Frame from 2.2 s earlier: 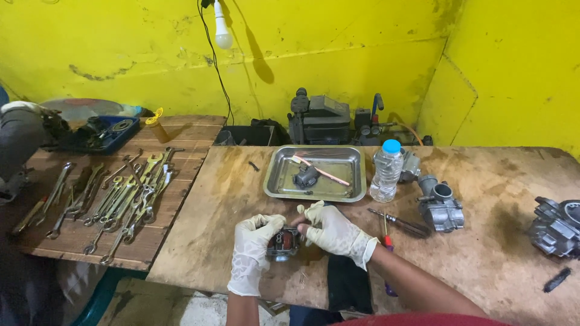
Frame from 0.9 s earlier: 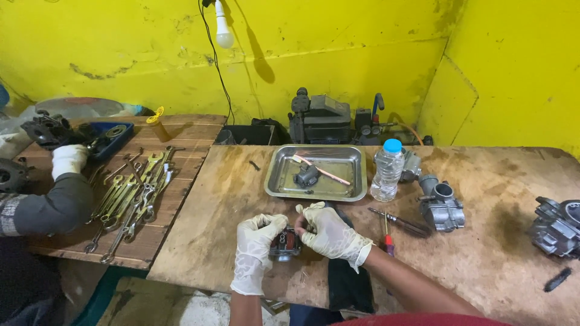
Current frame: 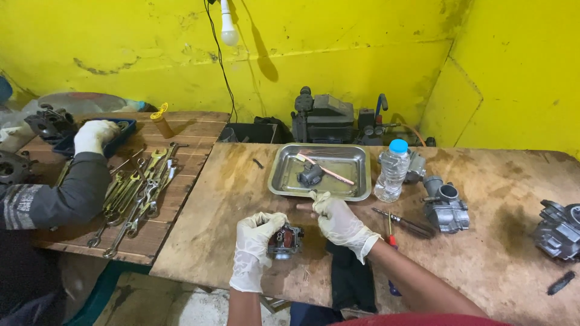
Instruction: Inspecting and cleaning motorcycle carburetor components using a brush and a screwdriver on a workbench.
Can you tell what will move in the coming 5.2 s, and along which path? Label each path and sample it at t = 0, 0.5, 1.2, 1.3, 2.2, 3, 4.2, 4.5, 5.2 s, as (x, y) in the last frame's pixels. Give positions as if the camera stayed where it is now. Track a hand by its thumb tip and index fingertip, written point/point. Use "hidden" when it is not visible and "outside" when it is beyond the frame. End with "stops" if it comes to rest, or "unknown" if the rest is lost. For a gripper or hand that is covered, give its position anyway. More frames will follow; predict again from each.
left hand: (284, 216)/(280, 223) (284, 215)/(281, 223) (283, 216)/(280, 222) (283, 216)/(280, 222) (285, 217)/(284, 222) (287, 214)/(288, 220) (291, 217)/(287, 224) (291, 217)/(287, 221) (296, 217)/(290, 225)
right hand: (318, 216)/(298, 214) (300, 217)/(302, 217) (293, 227)/(292, 224) (291, 229)/(292, 223) (297, 228)/(295, 228) (298, 225)/(296, 227) (300, 227)/(301, 228) (301, 230)/(299, 225) (392, 254)/(404, 258)

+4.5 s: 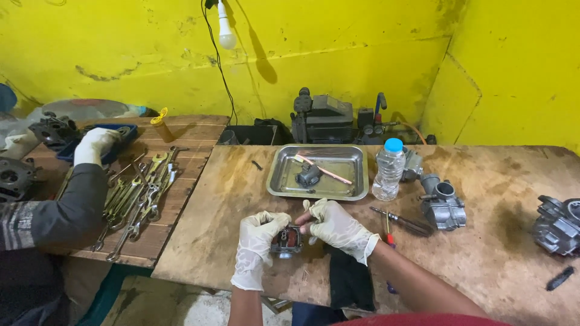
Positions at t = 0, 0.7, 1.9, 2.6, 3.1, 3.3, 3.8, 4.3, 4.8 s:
screwdriver with purple and red handle: (391, 241) (394, 247) (345, 222) (350, 221) (365, 218) (353, 232) (358, 232) stops
left hand: (289, 217)/(285, 222) (294, 217)/(287, 225) (283, 215)/(278, 223) (284, 216)/(279, 223) (286, 216)/(279, 224) (286, 215)/(281, 221) (292, 216)/(286, 221) (290, 213)/(286, 212) (275, 206)/(288, 198)
right hand: (299, 230)/(297, 225) (390, 252)/(402, 256) (347, 218)/(343, 219) (352, 217)/(349, 222) (365, 216)/(360, 226) (355, 234)/(362, 231) (304, 235)/(315, 238) (295, 224)/(295, 224) (301, 215)/(300, 218)

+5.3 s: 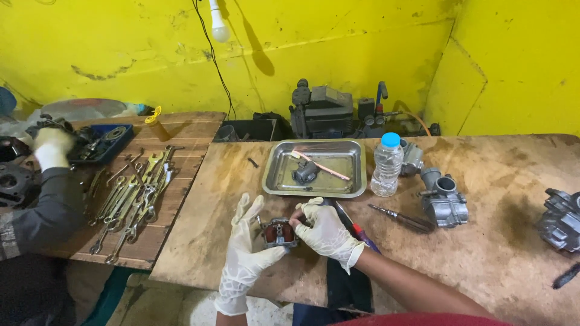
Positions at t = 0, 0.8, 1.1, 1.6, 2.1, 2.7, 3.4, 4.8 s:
open carburetor with reddish-brown float: (280, 234) (280, 239) (280, 239) (280, 242) (279, 244) (278, 244) (275, 249) (275, 254)
left hand: (286, 248)/(260, 199) (276, 242)/(271, 221) (277, 242)/(270, 221) (277, 243)/(272, 223) (276, 245)/(269, 225) (275, 247)/(269, 225) (270, 234)/(271, 227) (268, 245)/(270, 236)
right hand: (292, 221)/(291, 223) (292, 225)/(291, 227) (295, 222)/(293, 224) (293, 239)/(298, 242) (294, 251)/(291, 251) (293, 249)/(292, 248) (292, 253)/(292, 252) (288, 244)/(295, 245)

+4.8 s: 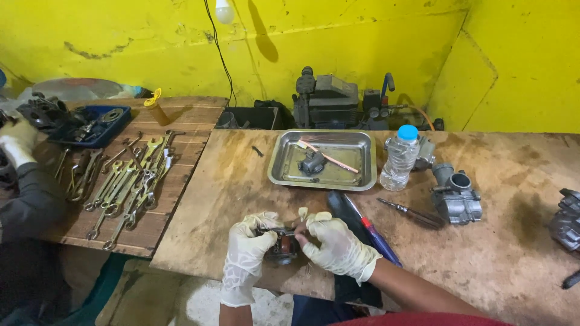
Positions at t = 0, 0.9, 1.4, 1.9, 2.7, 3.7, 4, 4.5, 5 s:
open carburetor with reddish-brown float: (283, 245) (284, 246) (286, 247) (288, 246) (288, 244) (309, 242) (309, 240) (308, 234) (310, 234)
left hand: (275, 236)/(277, 227) (278, 235)/(282, 227) (278, 234)/(283, 226) (280, 234)/(287, 227) (281, 232)/(287, 226) (305, 233)/(311, 227) (308, 232)/(313, 225) (309, 232)/(316, 222) (309, 226)/(316, 223)
right hand: (297, 236)/(304, 237) (298, 238)/(300, 237) (297, 240)/(302, 236) (308, 235)/(297, 232) (300, 232)/(297, 229) (330, 239)/(332, 238) (337, 232)/(337, 235) (353, 228)/(353, 221) (353, 246)/(353, 243)

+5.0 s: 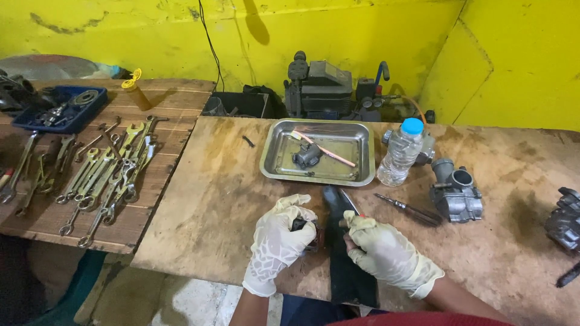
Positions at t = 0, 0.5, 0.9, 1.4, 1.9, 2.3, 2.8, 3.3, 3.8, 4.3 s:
left hand: (306, 226)/(313, 222) (307, 227)/(313, 221) (307, 226)/(312, 222) (315, 254)/(313, 202) (303, 250)/(309, 215) (303, 251)/(313, 222) (305, 249)/(301, 239) (305, 246)/(294, 235) (307, 248)/(297, 230) (308, 248)/(301, 223)
right hand: (349, 244)/(349, 241) (337, 263)/(338, 267) (339, 269)/(343, 269) (339, 268)/(341, 271) (335, 267)/(333, 269) (337, 266)/(338, 271) (322, 228)/(316, 224) (319, 220)/(313, 209) (311, 217)/(299, 201) (312, 217)/(302, 218)

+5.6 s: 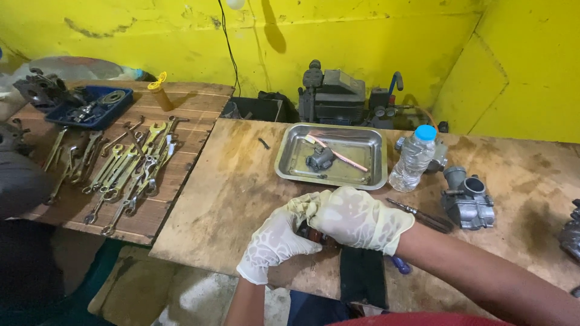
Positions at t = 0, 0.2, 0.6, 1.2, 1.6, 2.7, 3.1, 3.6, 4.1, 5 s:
left hand: (331, 245)/(327, 203) (331, 244)/(328, 200) (329, 244)/(327, 199) (329, 248)/(324, 198) (335, 248)/(330, 202) (336, 245)/(331, 202) (337, 246)/(332, 201) (333, 247)/(329, 200) (333, 246)/(328, 199) (324, 257)/(328, 192)
right hand: (315, 223)/(319, 214) (316, 219)/(320, 209) (315, 219)/(320, 210) (319, 215)/(324, 210) (317, 215)/(323, 210) (331, 213)/(331, 211) (325, 211)/(330, 208) (327, 216)/(329, 211) (330, 214)/(332, 212) (321, 253)/(331, 224)

